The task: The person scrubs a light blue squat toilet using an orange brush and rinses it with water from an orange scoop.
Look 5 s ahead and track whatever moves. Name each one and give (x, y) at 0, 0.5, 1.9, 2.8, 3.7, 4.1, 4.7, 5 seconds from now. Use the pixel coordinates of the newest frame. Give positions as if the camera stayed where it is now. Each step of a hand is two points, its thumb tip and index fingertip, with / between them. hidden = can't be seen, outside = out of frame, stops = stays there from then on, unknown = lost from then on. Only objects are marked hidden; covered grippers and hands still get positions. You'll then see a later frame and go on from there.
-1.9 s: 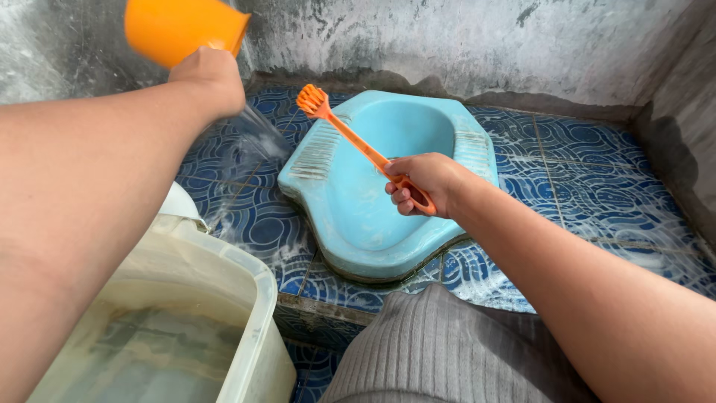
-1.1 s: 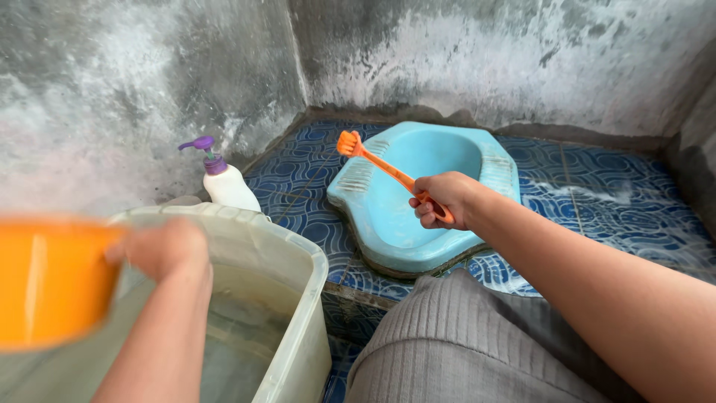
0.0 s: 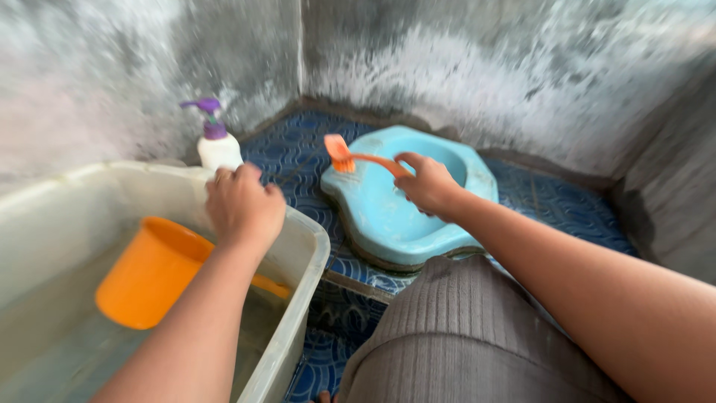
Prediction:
orange scrub brush: (383, 162) (340, 133) (266, 147) (344, 134) (333, 150) (317, 164) (343, 148) (346, 142)
left hand: (268, 187)/(253, 178) (304, 173)/(288, 161) (323, 184)/(298, 166) (325, 180)/(298, 181) (317, 179)/(293, 193) (316, 177)/(292, 193) (312, 177)/(289, 197) (317, 178)/(286, 170)
right hand: (400, 183)/(396, 166) (362, 142)/(358, 133) (294, 153)/(284, 142) (357, 147)/(356, 142) (357, 162)/(349, 150) (352, 175)/(336, 157) (358, 164)/(343, 147) (358, 157)/(344, 142)

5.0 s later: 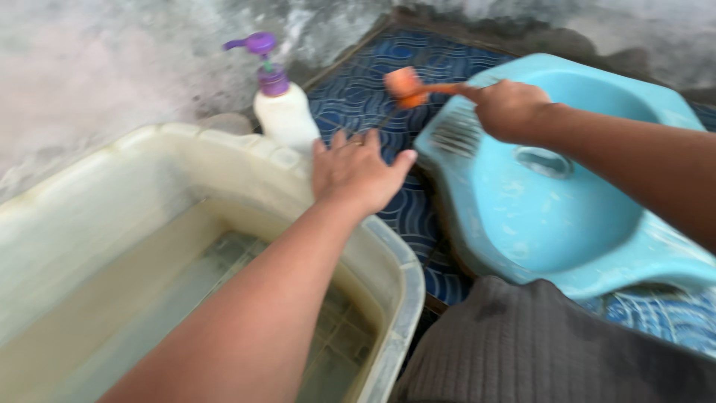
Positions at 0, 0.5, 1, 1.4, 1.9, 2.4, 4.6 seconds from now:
orange scrub brush: (453, 88) (481, 71) (490, 58) (459, 61) (488, 87) (504, 75) (419, 62)
left hand: (406, 152)/(364, 135) (416, 156)/(373, 131) (415, 155)/(370, 141) (418, 158)/(370, 152) (415, 156)/(370, 144) (413, 152)/(369, 149) (418, 156)/(371, 140)
right hand: (468, 113)/(449, 88) (493, 99)/(475, 73) (514, 78)/(493, 59) (480, 84)/(456, 58) (512, 115)/(485, 88) (522, 102)/(489, 75) (434, 81)/(417, 55)

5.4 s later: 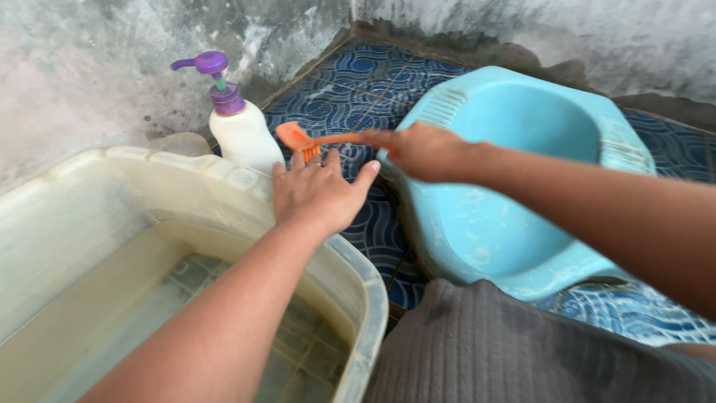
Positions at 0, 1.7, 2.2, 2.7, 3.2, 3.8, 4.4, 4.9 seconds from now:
orange scrub brush: (354, 138) hidden hidden hidden (689, 129) (704, 167) outside (690, 162)
left hand: (374, 168)/(330, 156) (606, 187)/(545, 145) (633, 200)/(571, 152) (651, 210)/(588, 157) (641, 211)/(582, 157) (652, 228)/(605, 168) (660, 232)/(618, 167) (661, 239)/(620, 175)

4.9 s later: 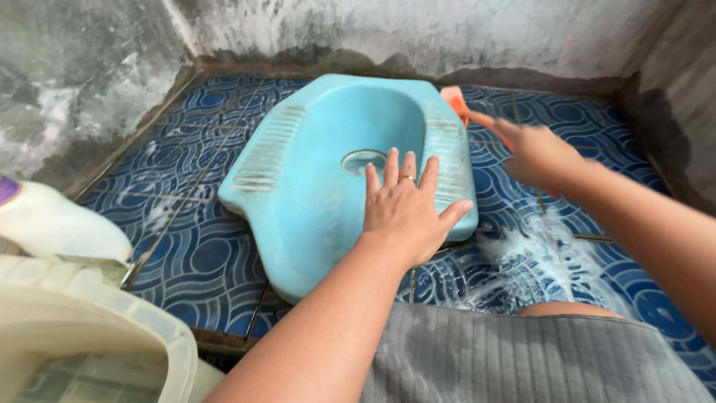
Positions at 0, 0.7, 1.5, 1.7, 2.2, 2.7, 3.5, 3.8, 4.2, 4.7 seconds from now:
orange scrub brush: (492, 124) (549, 134) (681, 105) (670, 90) (611, 102) (635, 105) (635, 124) (659, 125) (656, 120) (650, 103)
left hand: (469, 204)/(431, 154) (566, 298)/(529, 280) (548, 252)/(541, 238) (553, 241)/(528, 230) (506, 201)/(488, 177) (502, 203)/(485, 180) (505, 210)/(487, 186) (506, 211)/(488, 185) (513, 215)/(495, 188) (495, 209)/(478, 183)
right hand: (526, 168)/(491, 119) (597, 176)/(568, 134) (707, 143)/(684, 111) (686, 115)/(665, 89) (637, 126)/(596, 93) (631, 125)/(606, 94) (642, 161)/(628, 116) (658, 149)/(669, 116) (659, 145)/(666, 116) (646, 132)/(639, 104)

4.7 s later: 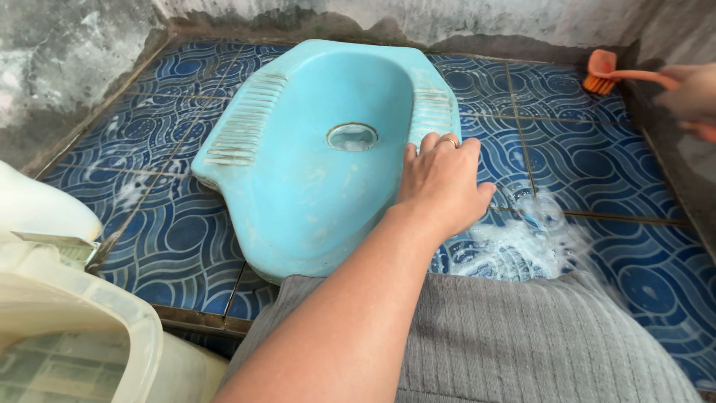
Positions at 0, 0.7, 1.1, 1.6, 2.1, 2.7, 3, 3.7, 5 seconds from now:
orange scrub brush: (651, 76) (561, 85) (575, 73) (506, 82) (528, 72) (501, 88) (522, 88) (610, 114) (664, 244)
left hand: (489, 188)/(471, 160) (484, 187)/(467, 157) (478, 179)/(457, 151) (480, 177)/(458, 150) (475, 175)/(454, 147) (482, 178)/(459, 147) (483, 178)/(461, 147) (484, 173)/(463, 142) (484, 171)/(462, 135)
right hand: (645, 107)/(639, 78) (573, 116)/(556, 82) (594, 98)/(574, 72) (546, 111)/(521, 76) (552, 100)/(528, 61) (540, 118)/(512, 80) (568, 120)/(540, 77) (602, 150)/(568, 99) outside/(686, 242)

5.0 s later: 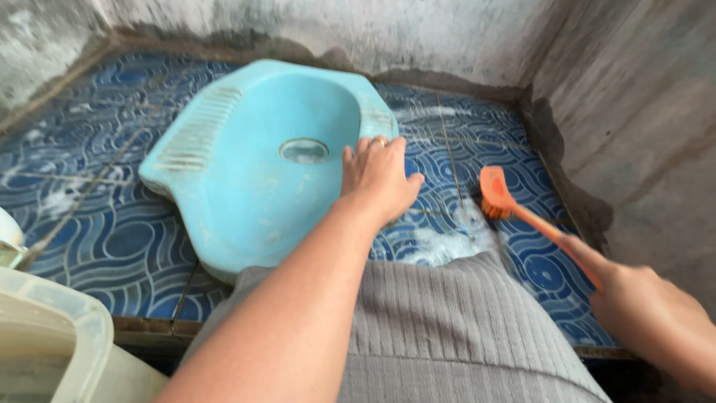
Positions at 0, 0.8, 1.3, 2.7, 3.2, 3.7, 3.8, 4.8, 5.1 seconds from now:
orange scrub brush: (554, 235) (515, 148) (549, 207) (544, 213) (540, 206) (505, 130) (492, 136) (418, 121) (354, 77)
left hand: (417, 179)/(398, 148) (443, 181)/(424, 155) (437, 178)/(420, 151) (442, 189)/(427, 165) (443, 192)/(429, 165) (440, 192)/(425, 169) (436, 191)/(420, 166) (383, 166)/(363, 142) (376, 160)/(367, 139)
right hand: (602, 289)/(568, 233) (543, 185)/(521, 139) (597, 264)/(563, 209) (585, 280)/(559, 215) (567, 271)/(551, 204) (519, 171)/(506, 127) (511, 182)/(498, 133) (443, 159)/(408, 109) (374, 109)/(352, 74)

